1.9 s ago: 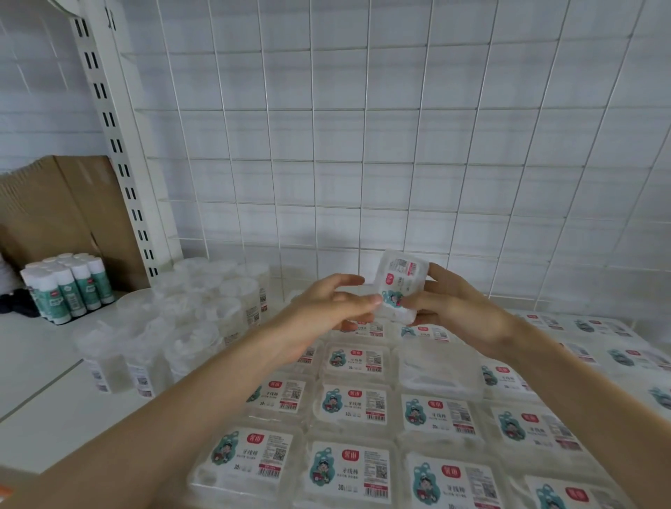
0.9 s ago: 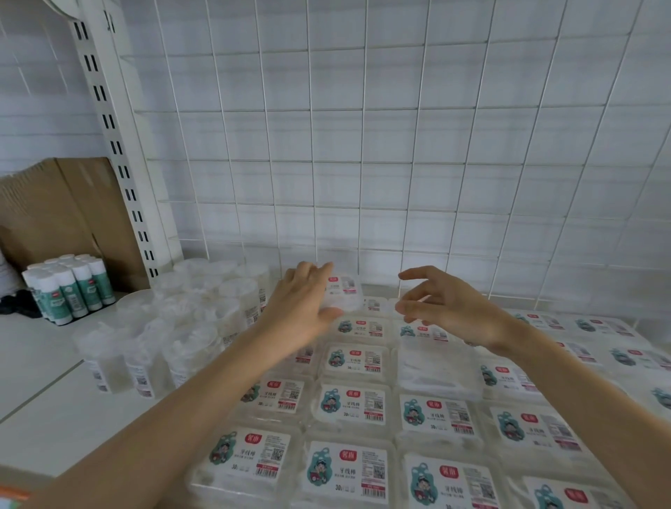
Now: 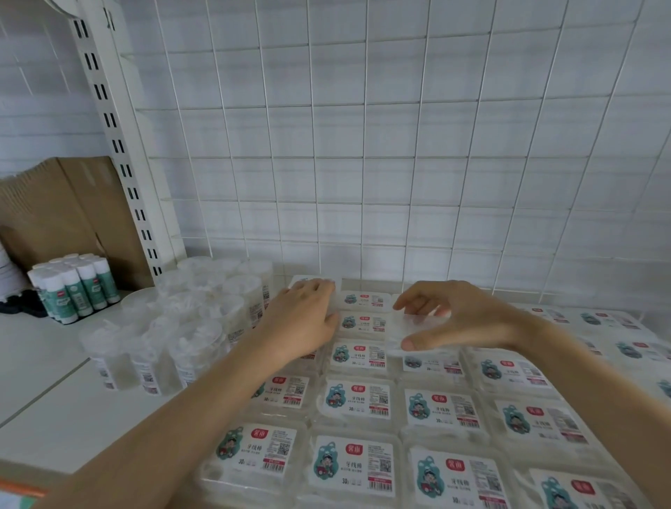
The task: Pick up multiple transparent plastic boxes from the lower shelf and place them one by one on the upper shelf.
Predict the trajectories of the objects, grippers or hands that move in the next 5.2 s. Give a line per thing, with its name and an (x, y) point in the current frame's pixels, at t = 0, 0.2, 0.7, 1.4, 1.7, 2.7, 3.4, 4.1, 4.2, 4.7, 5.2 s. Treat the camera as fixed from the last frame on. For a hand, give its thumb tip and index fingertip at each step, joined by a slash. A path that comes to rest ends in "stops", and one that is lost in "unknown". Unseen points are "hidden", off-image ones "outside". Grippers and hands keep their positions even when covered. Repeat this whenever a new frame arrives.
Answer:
clear plastic floss-pick box: (421, 332) (418, 335) (409, 309) (385, 288) (382, 284) (399, 286) (382, 300) (374, 293) (372, 292) (366, 290) (366, 290)
left hand: (340, 306)/(335, 276) (339, 306)/(335, 278) (342, 286)/(338, 263) (364, 288)/(366, 281) (350, 262)/(361, 275) (372, 290)/(369, 276) (357, 284)/(369, 281) (375, 346)/(373, 313) (375, 346)/(374, 312) (374, 347)/(372, 313) (386, 349)/(374, 312)
right hand: (401, 347)/(392, 310) (407, 359)/(396, 313) (396, 329)/(393, 287) (411, 274)/(406, 274) (408, 284)/(407, 263) (411, 287)/(404, 270) (393, 319)/(395, 286) (393, 312)/(385, 289) (391, 313)/(382, 286) (386, 316)/(377, 283) (403, 275)/(398, 248)

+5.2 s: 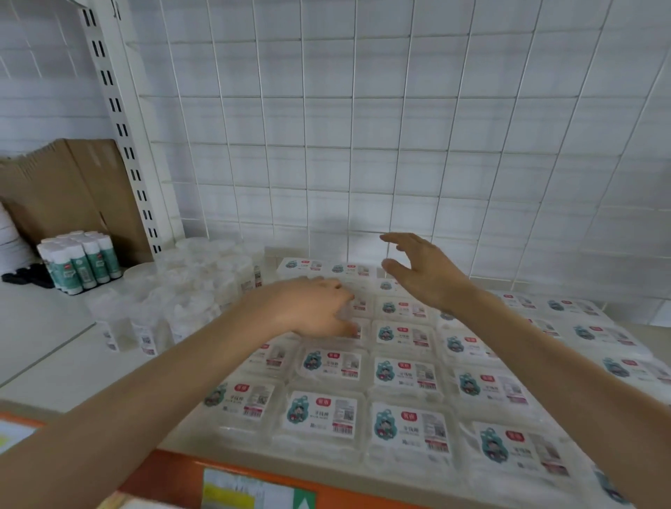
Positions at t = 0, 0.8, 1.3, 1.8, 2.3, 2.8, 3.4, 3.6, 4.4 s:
clear plastic floss-pick box: hidden hidden hidden hidden hidden hidden (461, 494) (447, 506) outside
left hand: (363, 324)/(356, 292) (401, 464)/(377, 347) outside outside outside outside/(460, 481) outside/(444, 469) outside/(427, 470) outside/(429, 497)
right hand: (383, 259)/(381, 234) (445, 424)/(459, 351) outside outside outside (525, 490)/(542, 473) (515, 506)/(528, 489) outside/(530, 503) outside

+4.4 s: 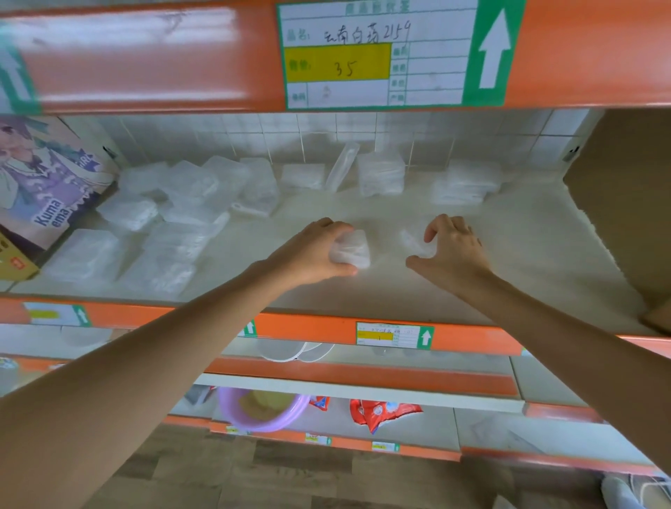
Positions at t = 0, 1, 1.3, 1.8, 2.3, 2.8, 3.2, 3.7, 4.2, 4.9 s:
clear plastic floss-pick box: (349, 249) (151, 291) outside hidden outside outside outside outside outside outside
clear plastic floss-pick box: (421, 241) (250, 338) hidden outside outside outside stops
left hand: (354, 272)/(351, 230) (153, 327)/(172, 239) outside unknown
right hand: (409, 259)/(426, 240) (244, 351)/(263, 289) (45, 341)/(38, 174) outside outside outside outside outside outside outside

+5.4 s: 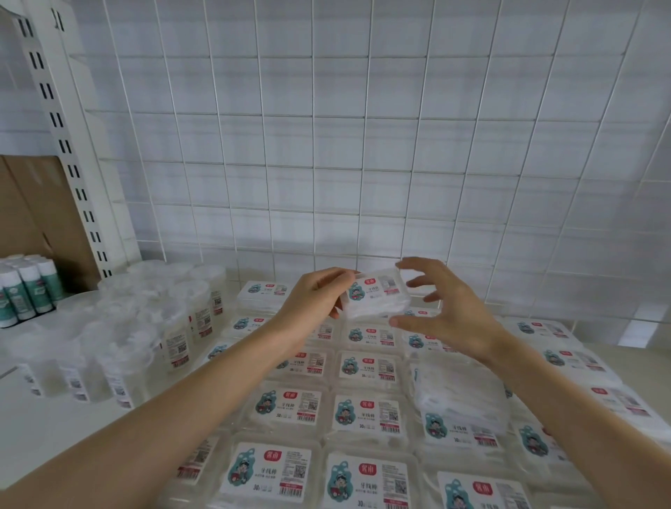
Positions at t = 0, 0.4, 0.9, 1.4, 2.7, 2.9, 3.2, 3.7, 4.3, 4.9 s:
clear plastic floss-pick box: (458, 390) (458, 390) (458, 390) (458, 390) (406, 298) (388, 289) (387, 285) (374, 288) (380, 287) (401, 292)
left hand: (353, 276)/(367, 276) (348, 272)/(353, 268) (334, 304)/(337, 293) (335, 307)/(337, 293) (389, 324)/(374, 281) (377, 314)/(361, 269) (374, 312)/(357, 264) (338, 260)/(349, 282) (354, 278)/(355, 272) (385, 306)/(381, 288)
right hand: (387, 323)/(394, 264) (392, 318)/(397, 283) (395, 322)/(385, 308) (385, 332)/(376, 297) (436, 262)/(418, 292) (417, 276)/(409, 280) (410, 290)/(404, 275) (400, 302)/(400, 277) (415, 272)/(407, 261) (405, 294)/(404, 272)

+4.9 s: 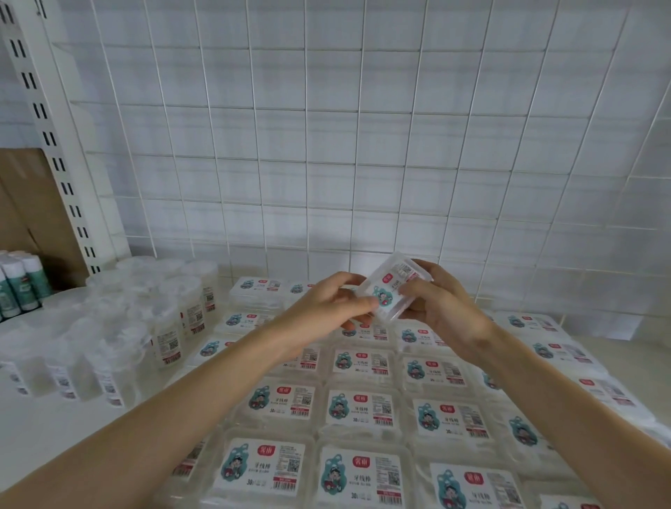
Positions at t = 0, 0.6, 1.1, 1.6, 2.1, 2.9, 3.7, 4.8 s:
clear plastic floss-pick box: (394, 287) (377, 289) (420, 290) (427, 301) (422, 302) (421, 308) stops
left hand: (378, 301)/(374, 283) (350, 284)/(362, 288) (366, 317)/(369, 287) (366, 321)/(369, 287) (368, 322)/(369, 290) (375, 298)/(357, 279) outside/(254, 498) outside
right hand: (398, 289)/(398, 267) (380, 314)/(392, 262) (414, 311)/(433, 272) (424, 322)/(434, 291) (414, 323)/(424, 287) (400, 276)/(408, 258) outside outside

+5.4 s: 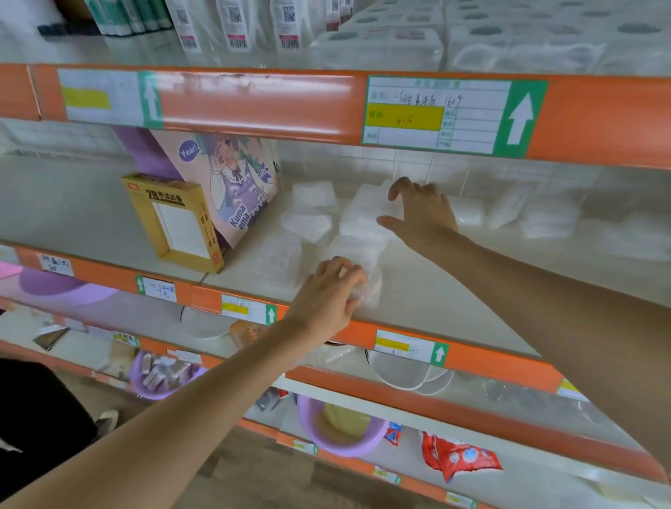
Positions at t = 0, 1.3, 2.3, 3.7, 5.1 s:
clear plastic floss-pick box: (356, 285) (419, 319) outside (630, 11) (630, 11)
clear plastic floss-pick box: (404, 210) (523, 337) outside outside outside
left hand: (354, 300)/(361, 279) (411, 333)/(417, 284) (670, 348)/(626, 170) outside outside
right hand: (381, 216)/(394, 197) (508, 351)/(516, 313) outside outside outside

